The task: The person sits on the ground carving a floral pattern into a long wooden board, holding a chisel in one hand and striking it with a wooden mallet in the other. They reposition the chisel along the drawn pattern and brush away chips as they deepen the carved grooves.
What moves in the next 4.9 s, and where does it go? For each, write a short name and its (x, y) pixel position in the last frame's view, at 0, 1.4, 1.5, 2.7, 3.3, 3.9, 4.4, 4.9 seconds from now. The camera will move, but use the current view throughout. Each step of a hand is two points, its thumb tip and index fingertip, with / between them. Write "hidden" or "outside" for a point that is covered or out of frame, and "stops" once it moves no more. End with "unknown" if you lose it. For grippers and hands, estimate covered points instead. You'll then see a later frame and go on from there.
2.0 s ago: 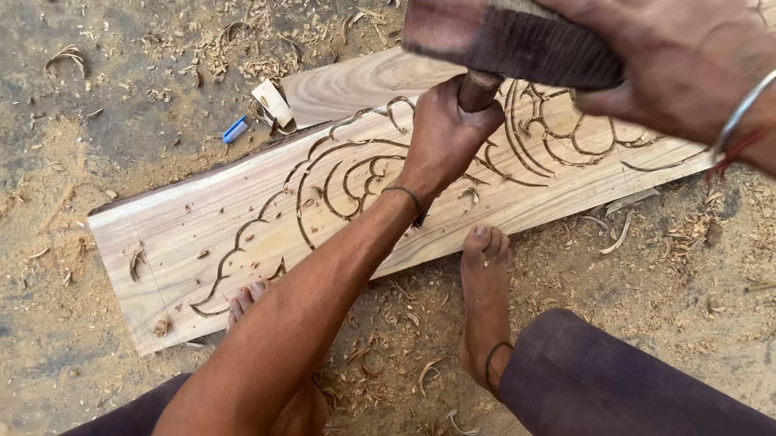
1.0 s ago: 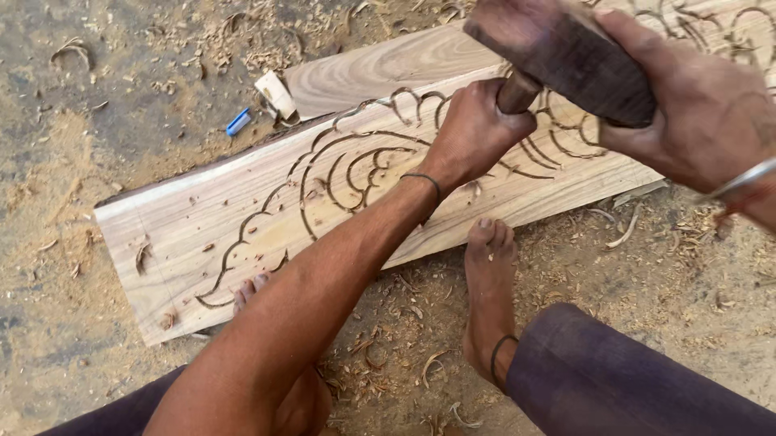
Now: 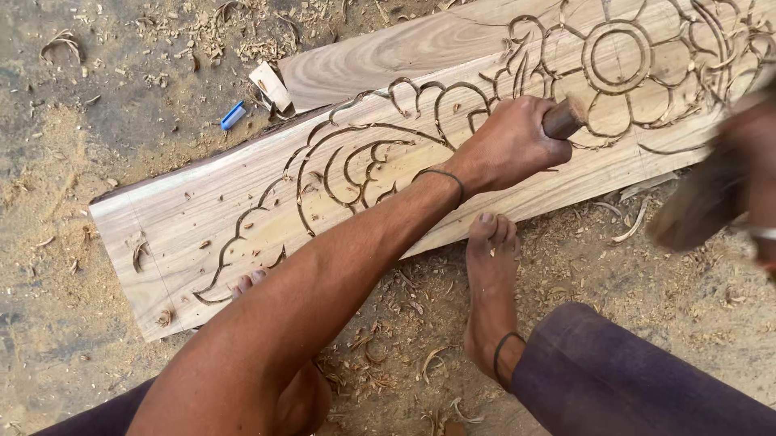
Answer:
wooden-handled chisel: (559, 121) (578, 168) (578, 174) (572, 197) (560, 196) (472, 97) (312, 226) (320, 213)
dark wooden mallet: (709, 194) (681, 257) (640, 185) (715, 236) (614, 228) (580, 258) (567, 240) (565, 243)
left hand: (559, 154)/(544, 150) (563, 203)/(555, 190) (563, 205)/(555, 194) (555, 226)/(547, 220) (546, 226)/(535, 220) (485, 151)/(466, 148) (394, 218)/(380, 216) (400, 219)/(377, 224)
right hand: (649, 161)/(686, 73) (647, 231)/(703, 166) (642, 236)/(695, 171) (641, 262)/(706, 229) (602, 275)/(671, 212) (545, 283)/(552, 251) (547, 258)/(521, 251) (536, 283)/(553, 249)

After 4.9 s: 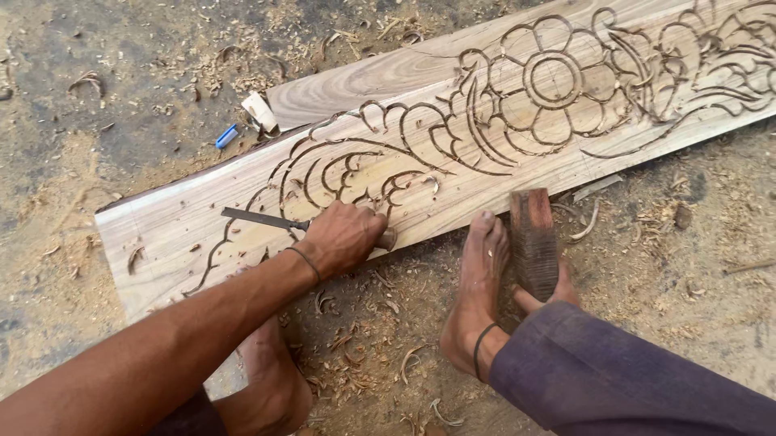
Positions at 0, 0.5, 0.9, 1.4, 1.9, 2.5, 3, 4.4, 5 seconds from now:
wooden-handled chisel: (306, 226) (316, 224) (297, 229) (138, 94) (277, 206) (309, 275) (332, 304) (330, 275) (288, 226)
dark wooden mallet: (535, 248) (538, 250) (538, 249) (597, 209) (596, 106) (507, 102) (426, 82) (420, 37) (435, 32)
left hand: (380, 231)/(358, 237) (386, 240)/(365, 241) (378, 233)/(363, 237) (347, 129)/(334, 99) (367, 218)/(369, 210) (378, 272)/(377, 259) (387, 265)/(381, 268) (349, 233)/(351, 236) (296, 187)/(304, 194)
right hand: (511, 287)/(525, 255) (517, 293)/(550, 258) (517, 291)/(547, 258) (583, 269)/(604, 223) (622, 171)/(617, 81) (527, 141)/(516, 84) (446, 113)/(424, 57) (423, 67)/(418, 35) (435, 63)/(433, 33)

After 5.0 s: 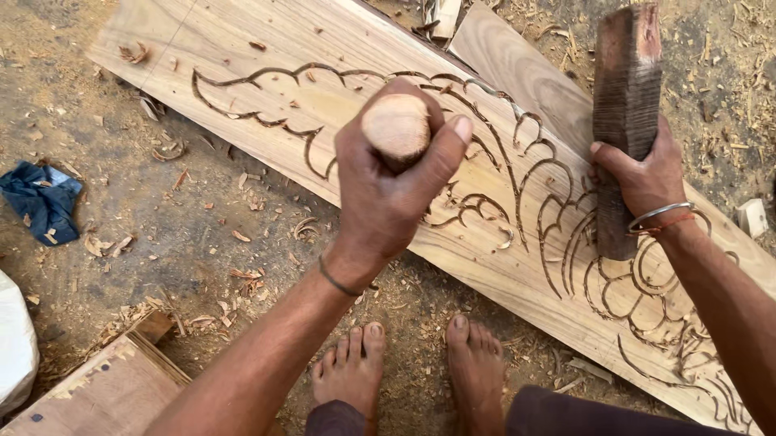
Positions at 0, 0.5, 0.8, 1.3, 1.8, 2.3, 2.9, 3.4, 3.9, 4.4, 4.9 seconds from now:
wooden-handled chisel: (396, 140) (414, 130) (427, 133) (500, 114) (480, 122) (457, 113) (452, 117) (449, 119) (443, 126) (442, 143) (445, 145)
dark wooden mallet: (626, 127) (626, 119) (624, 127) (626, 123) (661, 30) (761, 46) outside (611, 27) (660, 53) (490, 7) (467, 18)
left hand: (459, 118)/(444, 131) (487, 117)/(459, 145) (498, 120)/(464, 153) (555, 127)/(534, 123) (544, 85)/(505, 105) (513, 63)/(484, 89) (506, 63)/(484, 82) (501, 63)/(476, 87) (493, 71)/(471, 95) (492, 82)/(475, 104) (495, 89)/(476, 112)
right hand: (596, 149)/(620, 126) (600, 143)/(614, 128) (599, 144)/(613, 127) (597, 144)/(614, 127) (630, 59)/outside (628, 32)/outside (474, 278)/(488, 253) (445, 332)/(455, 312) (446, 328)/(455, 309) (446, 322)/(456, 304) (454, 312)/(464, 293)

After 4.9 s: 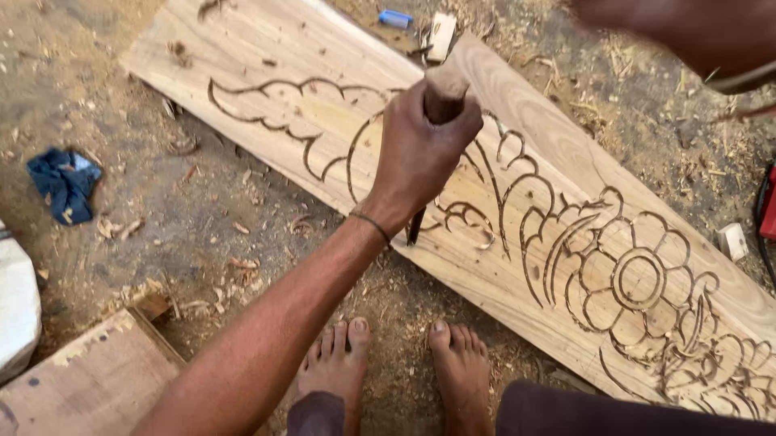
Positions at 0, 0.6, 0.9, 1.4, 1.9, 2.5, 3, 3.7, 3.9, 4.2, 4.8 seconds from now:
wooden-handled chisel: (432, 154) (409, 168) (394, 171) (380, 197) (365, 208) (367, 229) (342, 256) (347, 280) (350, 276) (344, 289) (332, 299)
dark wooden mallet: (463, 48) (440, 58) (524, 16) (389, 104) (509, 11) (315, 148) (239, 83) (314, 192) (219, 204) (368, 184) (372, 209)
left hand: (477, 105)/(460, 126) (442, 113)/(432, 129) (421, 124)/(417, 142) (403, 145)/(396, 152) (394, 169)/(390, 197) (368, 186)/(364, 220) (365, 223)/(369, 244) (394, 268)/(389, 274) (394, 267)/(391, 276) (386, 275)/(387, 277) (369, 284)/(376, 286)
right hand: (443, 323)/(453, 305) (436, 340)/(445, 324) (435, 333)/(444, 317) (437, 330)/(446, 314) (438, 335)/(447, 323) (435, 336)/(439, 320) (439, 331)/(443, 312) (436, 328)/(439, 308) (432, 323)/(441, 307) (434, 316)/(444, 314) (435, 317)/(451, 307)

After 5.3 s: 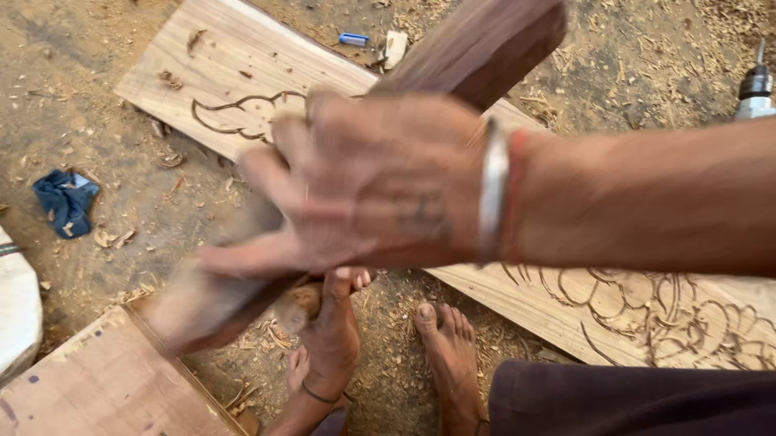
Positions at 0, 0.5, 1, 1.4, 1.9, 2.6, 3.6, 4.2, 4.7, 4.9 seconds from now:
wooden-handled chisel: (306, 300) (306, 312) (302, 322) (299, 329) (301, 236) (577, 219) (550, 215) (574, 236) (569, 221) (574, 209)
dark wooden mallet: (346, 176) (174, 305) (370, 208) (359, 203) (414, 156) (566, 330) (578, 323) (658, 390) (653, 242) (676, 353)
left hand: (347, 279)/(345, 273) (352, 287)/(342, 275) (346, 302)/(329, 287) (340, 315)/(319, 300) (296, 225)/(279, 203) (607, 248)/(581, 247) (577, 250)/(554, 237) (578, 265)/(579, 245) (575, 247)/(571, 231) (578, 237)/(576, 216)
right hand: (425, 318)/(446, 308) (419, 323)/(435, 305) (414, 311)/(434, 299) (299, 248)/(206, 302) (481, 219)/(439, 129) (528, 342)/(561, 325) (534, 357)/(587, 323) (622, 317)/(648, 324) (617, 279)/(649, 281) (623, 264)/(655, 263)

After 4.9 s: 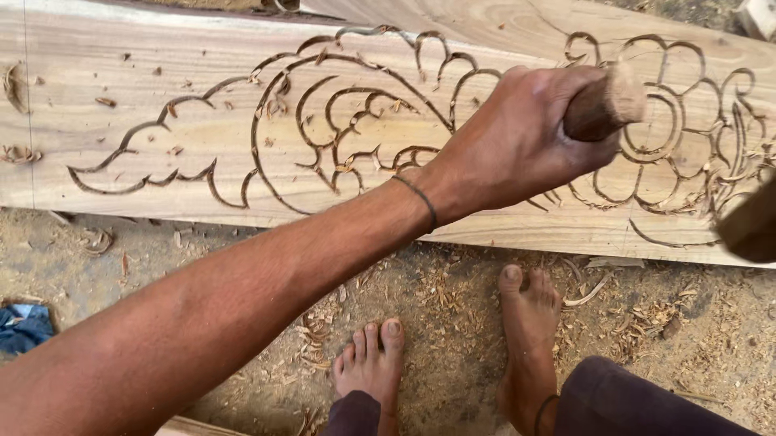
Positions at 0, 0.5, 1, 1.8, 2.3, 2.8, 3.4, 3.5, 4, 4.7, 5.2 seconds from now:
wooden-handled chisel: (599, 107) (557, 96) (519, 68) (423, 80) (462, 53) (407, 126) (380, 134) (381, 148) (357, 160) (348, 184) (346, 207)
dark wooden mallet: (752, 224) (664, 38) outside outside outside outside outside outside outside (279, 33) outside
left hand: (612, 145)/(603, 113) (585, 119)/(569, 97) (551, 83)/(527, 79) (462, 54)/(451, 75) (509, 32)/(492, 54) (446, 50)/(439, 83) (399, 53)/(400, 97) (396, 62)/(397, 106) (359, 84)/(356, 124) (333, 111)/(346, 139) (309, 148)/(324, 182)
right hand: (670, 135)/(711, 117) (666, 89)/(709, 64) (475, 292)/(484, 275) (482, 289)/(483, 279) (486, 288)/(486, 281) (483, 288)/(487, 282) (478, 283)/(484, 285) (478, 282)/(484, 291) (476, 276)/(482, 277) (479, 267)/(485, 276) (380, 186)/(346, 140)

